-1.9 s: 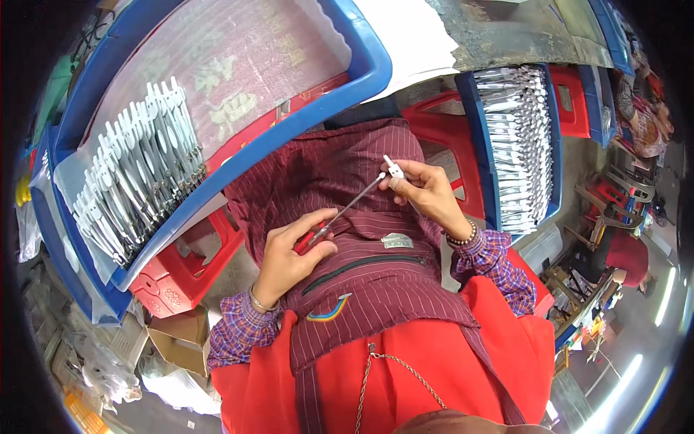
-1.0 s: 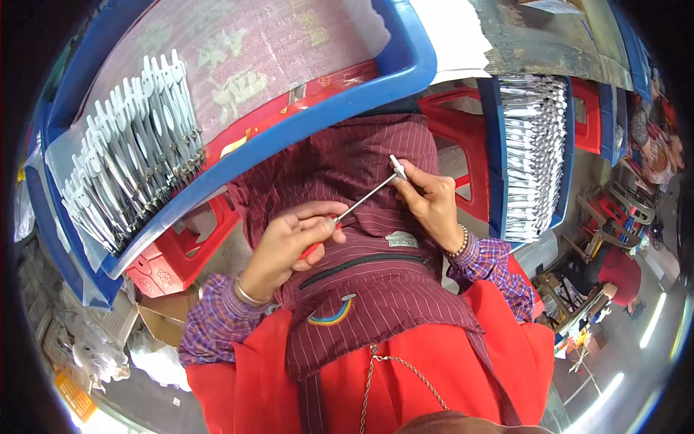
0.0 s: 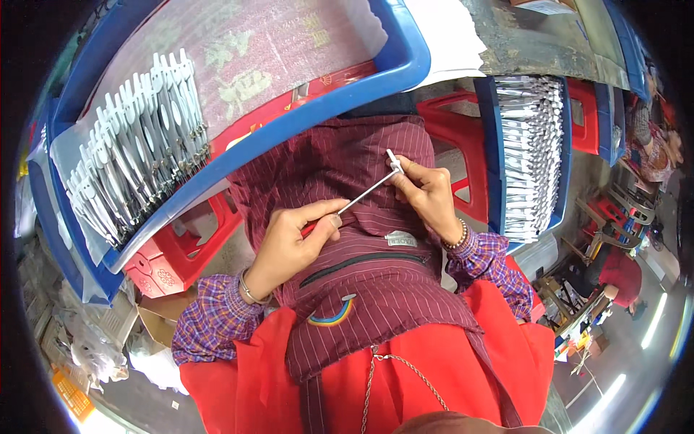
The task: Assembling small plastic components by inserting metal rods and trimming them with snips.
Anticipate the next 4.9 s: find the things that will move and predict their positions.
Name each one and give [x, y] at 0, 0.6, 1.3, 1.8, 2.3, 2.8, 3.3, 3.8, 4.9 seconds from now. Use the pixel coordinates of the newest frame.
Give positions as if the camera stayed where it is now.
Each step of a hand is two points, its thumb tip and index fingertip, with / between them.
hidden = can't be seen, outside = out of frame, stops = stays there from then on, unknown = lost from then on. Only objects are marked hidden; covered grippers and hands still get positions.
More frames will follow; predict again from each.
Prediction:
red-handled screwdriver: [347, 206] [348, 205] [347, 210] [344, 197] [349, 213] [357, 217] [361, 214] [363, 212] [379, 206]
metal drawing compass with white top: [400, 173] [402, 172] [393, 173] [388, 168] [477, 155] [518, 119] [515, 111] [513, 108] hidden
left hand: [334, 220]/[346, 202] [334, 218]/[344, 203] [333, 220]/[342, 210] [325, 214]/[334, 199] [337, 229]/[344, 210] [347, 234]/[352, 216] [348, 232]/[354, 214] [352, 229]/[357, 211] [369, 223]/[371, 205]
right hand: [394, 176]/[390, 159] [393, 175]/[391, 158] [390, 178]/[390, 160] [386, 173]/[388, 170] [479, 149]/[473, 131] [527, 116]/[522, 117] [521, 112]/[517, 114] [518, 108]/[510, 115] unknown

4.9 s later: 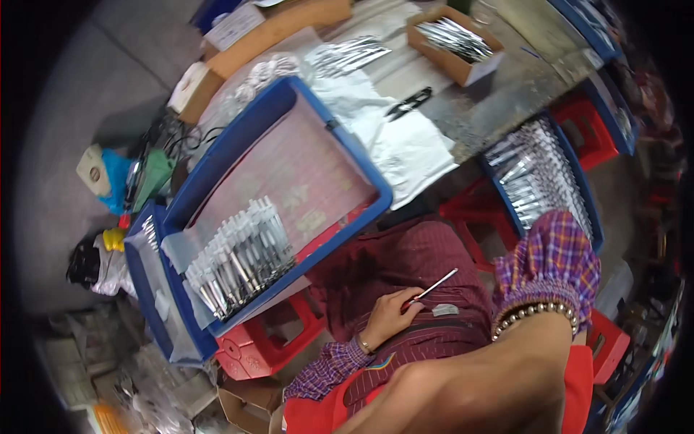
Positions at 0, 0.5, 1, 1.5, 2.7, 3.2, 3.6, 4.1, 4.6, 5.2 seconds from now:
red-handled screwdriver: [427, 291] [430, 290] [435, 287] [435, 282] [432, 278] [430, 285] [432, 284] [412, 278] [404, 290] [398, 285]
metal drawing compass with white top: hidden hidden hidden hidden hidden [365, 70] [381, 45] [466, 230] [454, 263] [441, 283]
left hand: [421, 305]/[421, 291] [425, 303]/[426, 290] [429, 298]/[429, 286] [429, 292]/[429, 283] [428, 291]/[429, 282] [425, 296]/[426, 287] [425, 296]/[427, 286] [407, 294]/[406, 280] [399, 306]/[398, 291] [394, 300]/[393, 287]
right hand: outside outside/[307, 387] [375, 62]/[371, 58] [389, 63]/[364, 63] [376, 64]/[357, 61] [375, 71]/[362, 66] [379, 46]/[368, 39] [461, 226]/[456, 215] [447, 261]/[440, 250] [438, 285]/[426, 274]

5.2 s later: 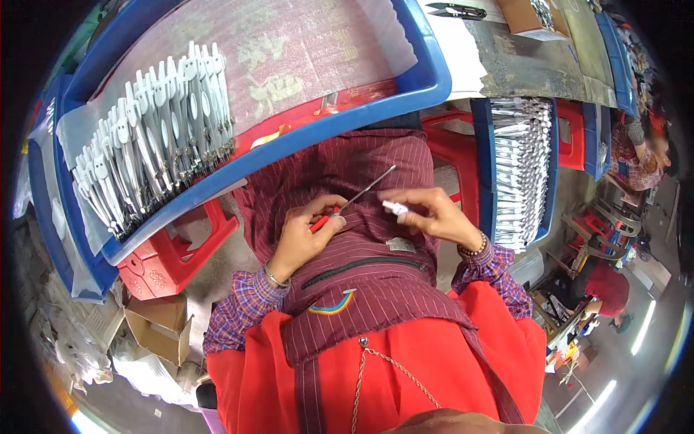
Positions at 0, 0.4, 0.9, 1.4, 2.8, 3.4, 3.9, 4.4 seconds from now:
red-handled screwdriver: [350, 202] [351, 206] [353, 216] [352, 216] [354, 214] [353, 214] [346, 217] [350, 213]
metal drawing compass with white top: [403, 212] [426, 187] [402, 185] [401, 185] [406, 186] [404, 183] stops
left hand: [343, 220]/[343, 203] [341, 226]/[343, 205] [341, 234]/[347, 214] [340, 233]/[346, 213] [341, 236]/[345, 214] [343, 231]/[347, 214] [335, 215]/[350, 222] [341, 220]/[344, 216]
right hand: [400, 214]/[387, 197] [419, 181]/[412, 164] [398, 185]/[389, 172] [398, 187]/[388, 172] [400, 186]/[394, 173] stops

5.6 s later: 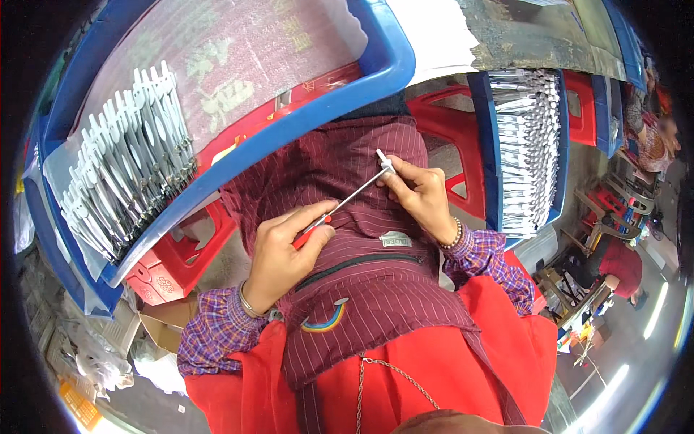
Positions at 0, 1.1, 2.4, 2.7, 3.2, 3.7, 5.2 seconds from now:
red-handled screwdriver: [335, 209] [335, 209] [342, 222] [343, 220] [348, 216] [355, 214] [361, 210]
metal drawing compass with white top: [390, 169] [385, 169] [512, 128] [509, 118] [505, 113] hidden hidden
left hand: [329, 231]/[331, 205] [324, 225]/[328, 205] [331, 239]/[337, 220] [332, 237]/[339, 218] [335, 234]/[342, 214] [346, 231]/[348, 209] [356, 226]/[357, 207]
right hand: [387, 175]/[382, 159] [382, 177]/[383, 161] [521, 122]/[516, 117] [518, 116]/[514, 118] [514, 114]/[506, 117] [519, 133]/[517, 124] outside

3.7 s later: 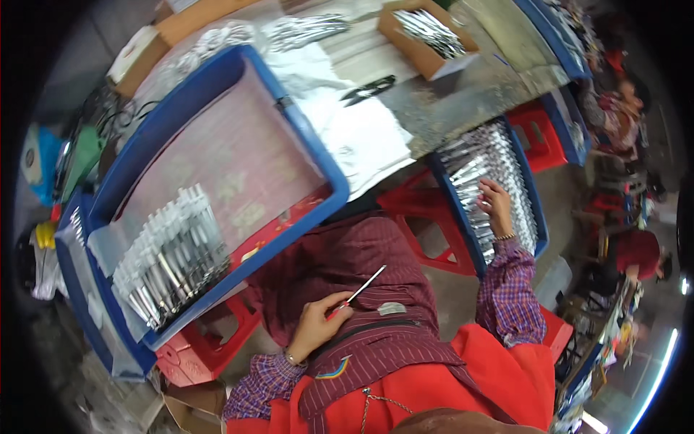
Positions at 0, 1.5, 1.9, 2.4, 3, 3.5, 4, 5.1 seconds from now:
red-handled screwdriver: [355, 295] [358, 291] [358, 289] [356, 282] [352, 273] [352, 268] [355, 268] [345, 265]
metal drawing compass with white top: hidden [308, 44] [312, 38] [439, 167] [391, 283] [370, 289] [370, 289] [359, 280]
left hand: [349, 309]/[348, 292] [356, 304]/[355, 289] [356, 303]/[354, 289] [352, 304]/[347, 288] [354, 306]/[351, 282] [358, 301]/[350, 277] [360, 304]/[352, 277] [347, 291]/[341, 276]
right hand: [482, 189]/[480, 180] [326, 39]/[317, 37] [332, 34]/[324, 28] [443, 168]/[429, 154] [387, 293]/[382, 282] [368, 300]/[366, 287] [369, 302]/[367, 290] [363, 290]/[359, 277]

